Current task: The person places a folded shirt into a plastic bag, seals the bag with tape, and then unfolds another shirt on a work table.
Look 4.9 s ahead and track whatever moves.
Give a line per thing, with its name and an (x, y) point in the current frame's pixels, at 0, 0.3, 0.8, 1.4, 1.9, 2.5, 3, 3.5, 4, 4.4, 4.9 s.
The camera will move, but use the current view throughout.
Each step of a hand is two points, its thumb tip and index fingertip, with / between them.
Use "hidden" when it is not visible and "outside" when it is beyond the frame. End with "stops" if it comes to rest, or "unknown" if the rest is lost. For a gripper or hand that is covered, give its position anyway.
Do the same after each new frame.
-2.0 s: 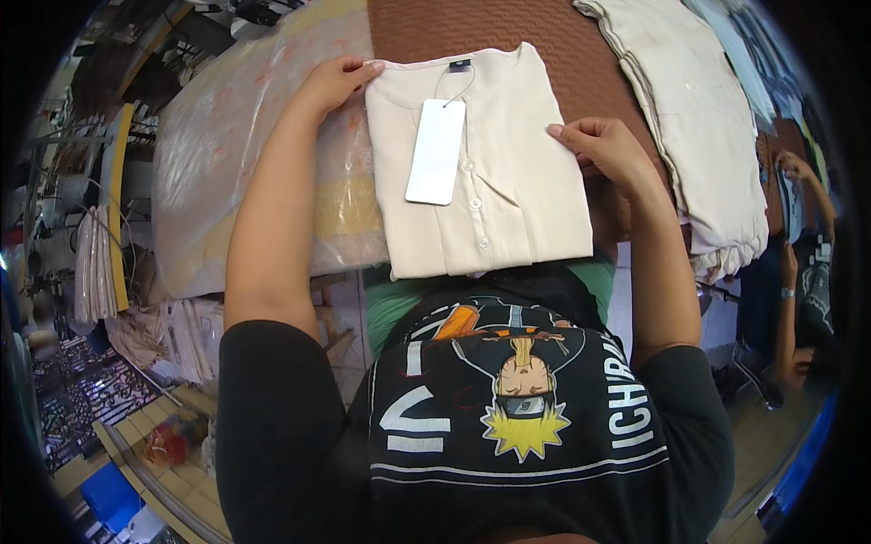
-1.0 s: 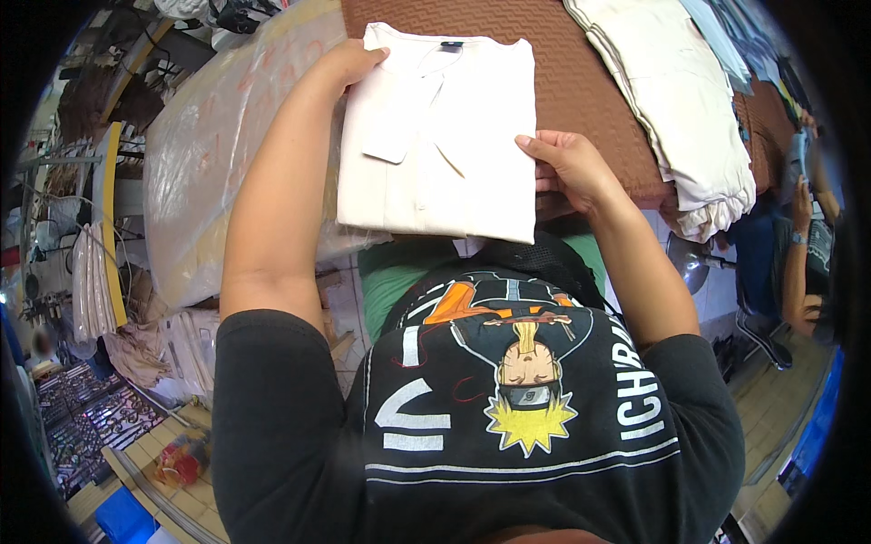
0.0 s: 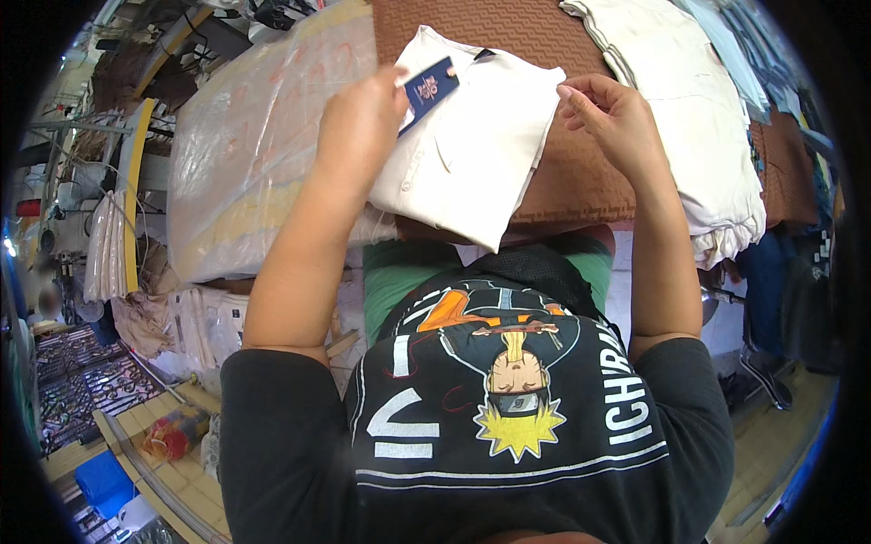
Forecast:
folded cream shirt with hang tag: (463, 139) (454, 139) (449, 147) (469, 120) (481, 117) (463, 111) stops
left hand: (407, 95)/(392, 73) (359, 145)/(341, 145) (391, 180)/(398, 187) (381, 109)/(394, 106) (374, 138)/(345, 110) (309, 185)/(303, 175) (314, 280)/(311, 271) (414, 279)/(396, 278) unknown
right hand: (561, 91)/(565, 94) (555, 66)/(566, 65) (492, 53)/(502, 57) (556, 95)/(555, 102) (519, 84)/(518, 66) (461, 84)/(458, 71) (496, 263)/(492, 254) (537, 214)/(538, 216) (538, 199)/(538, 205) (568, 208)/(565, 218) (592, 407)/(585, 418)

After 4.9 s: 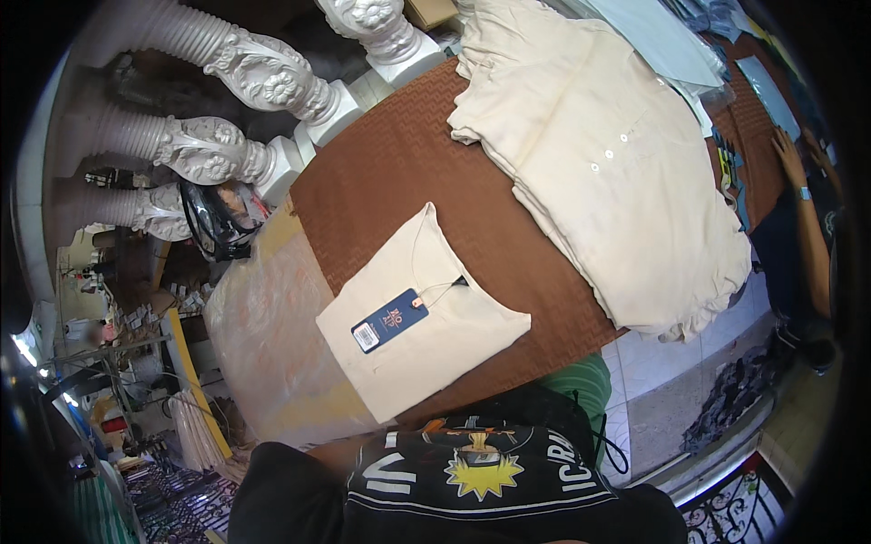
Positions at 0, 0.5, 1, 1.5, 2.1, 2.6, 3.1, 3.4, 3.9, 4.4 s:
clear plastic bag: (342, 483) (342, 483) (342, 483) (336, 485) (233, 506) (336, 500) (475, 345) (493, 333) (488, 355) (482, 341)
left hand: (435, 421)/(424, 421) (455, 405)/(441, 402) (448, 411)/(430, 390) (321, 463)/(307, 465) (209, 455)/(201, 441) (181, 404)/(182, 374) (312, 331)/(320, 316) (351, 334)/(339, 316) (403, 277)/(390, 266) (321, 268)/(322, 260)
right hand: (630, 445)/(627, 454) (678, 374)/(676, 382) (687, 290)/(688, 292) (658, 290)/(662, 288) outside (510, 543)/(478, 494) (545, 329)/(545, 320) (563, 324)/(567, 319) (560, 334)/(561, 331) (577, 274)/(586, 271)

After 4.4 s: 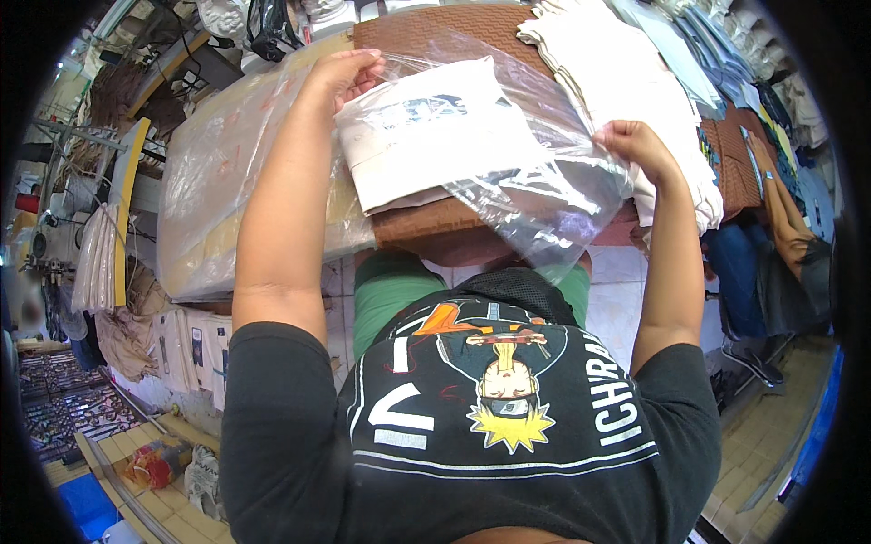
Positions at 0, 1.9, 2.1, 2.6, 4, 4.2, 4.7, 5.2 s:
clear plastic bag: (504, 160) (411, 139) (419, 138) (116, 118) (279, 196) (271, 197) (268, 196) (267, 180)
left hand: (379, 51)/(377, 54) (293, 139)/(299, 142) (306, 131)/(312, 137) (173, 38)/(172, 45) (300, 197)/(275, 180) (294, 194)/(266, 176) (318, 164)/(313, 155) (311, 134)/(321, 134)
right hand: (595, 136)/(599, 144) (535, 117)/(537, 125) (542, 127)/(544, 132) (537, 118)/(541, 106) (336, 103)/(350, 108) (331, 104)/(344, 110) (340, 88)/(352, 88) (375, 111)/(377, 96)

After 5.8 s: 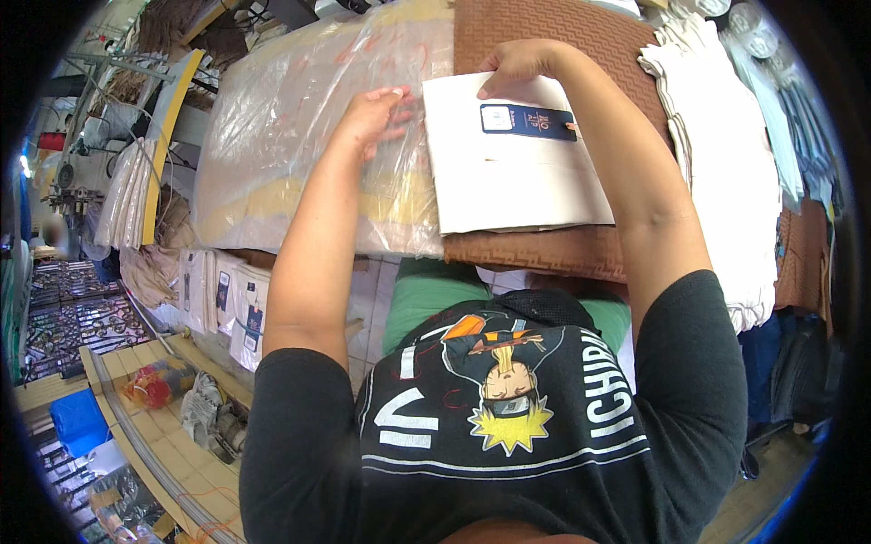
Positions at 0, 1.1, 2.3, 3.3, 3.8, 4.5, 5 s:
folded cream shirt with hang tag: (520, 155) (518, 153) (521, 151) (531, 148) (528, 144) (529, 137) (521, 141)
clear plastic bag: (347, 136) (353, 132) (358, 127) (341, 166) (338, 169) (341, 158) (352, 153)
left hand: (401, 91)/(408, 91) (460, 109)/(446, 85) (475, 114)/(450, 83) (440, 199)/(431, 172) (426, 184)/(417, 177) (437, 187)/(432, 181) (456, 161)/(431, 124)
right hand: (483, 97)/(484, 87) (486, 98)/(483, 86) (482, 97)/(484, 82) (485, 222)/(473, 196) (480, 203)/(460, 181) (451, 166)/(436, 144) (613, 147)/(629, 125)

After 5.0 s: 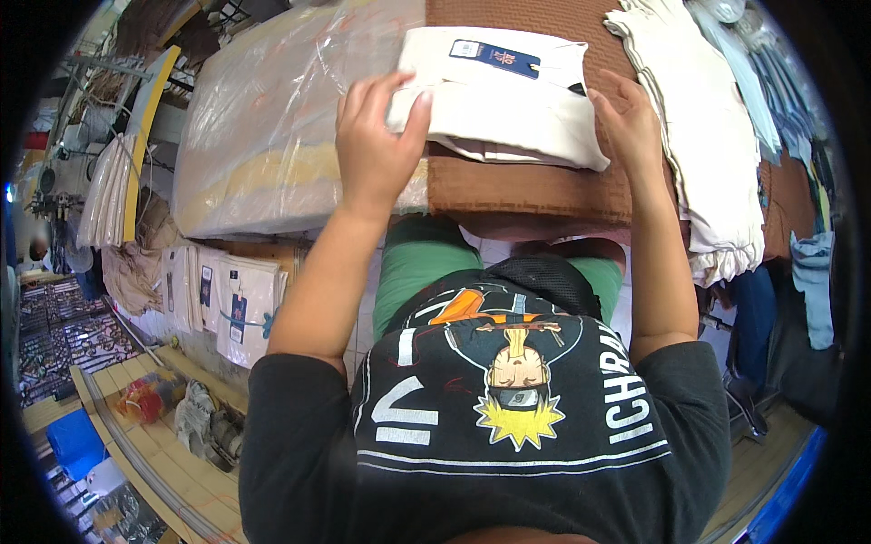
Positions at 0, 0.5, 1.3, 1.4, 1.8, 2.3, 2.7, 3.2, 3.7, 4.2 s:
folded cream shirt with hang tag: (497, 98) (495, 98) (490, 116) (489, 114) (486, 134) (470, 130) (463, 115) (462, 108) (463, 111) (457, 113)
clear plastic bag: (333, 106) (355, 81) (365, 75) (365, 73) (371, 66) (353, 78) (344, 91) (345, 90) (364, 79) (364, 75)
left hand: (435, 108)/(410, 76) (451, 76)/(428, 49) (469, 72)/(457, 45) (472, 63)/(461, 38) (488, 47)/(480, 34) (450, 114)/(440, 80) (397, 147)/(377, 128) (400, 139)/(396, 135) (432, 134)/(419, 111) (423, 115)/(419, 104)
right hand: (587, 95)/(601, 76) (564, 106)/(561, 103) (569, 90)/(584, 86) (543, 67)/(554, 60) (506, 70)/(509, 68) (526, 89)/(535, 67) (434, 182)/(427, 153) (431, 154)/(431, 150) (463, 120)/(471, 109) (473, 115)/(475, 114)

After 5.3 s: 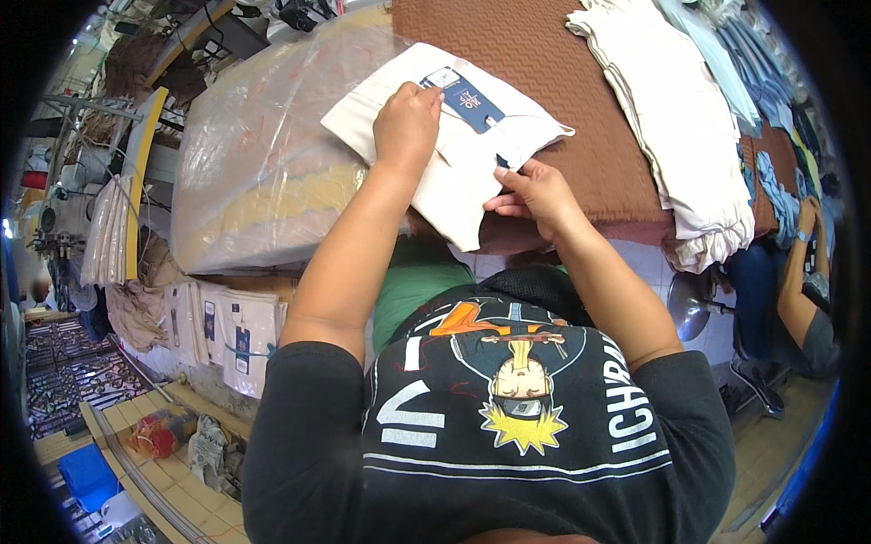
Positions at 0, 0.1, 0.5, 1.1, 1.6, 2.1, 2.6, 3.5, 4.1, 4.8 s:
folded cream shirt with hang tag: (449, 136) (447, 135) (415, 119) (373, 91) (404, 127) (398, 132) (388, 141) (388, 146) (346, 116) (334, 108)
clear plastic bag: (359, 92) (357, 91) (351, 82) (333, 68) (355, 97) (362, 100) (352, 96) (350, 116) (325, 114) (323, 128)
left hand: (441, 99)/(436, 92) (440, 100)/(438, 93) (432, 103)/(435, 90) (402, 103)/(406, 88) (422, 133)/(428, 118) (451, 132)/(457, 101) (442, 80)/(433, 88) (382, 179)/(384, 164) (377, 184)/(376, 165) (369, 175)/(368, 156)
right hand: (497, 168)/(495, 174) (489, 169)/(489, 173) (449, 152)/(448, 152) (401, 126)/(400, 129) (428, 172)/(426, 172) (497, 130)/(513, 117) (465, 138)/(464, 126) (420, 191)/(413, 207) (371, 151)/(371, 166) (343, 131)/(364, 143)

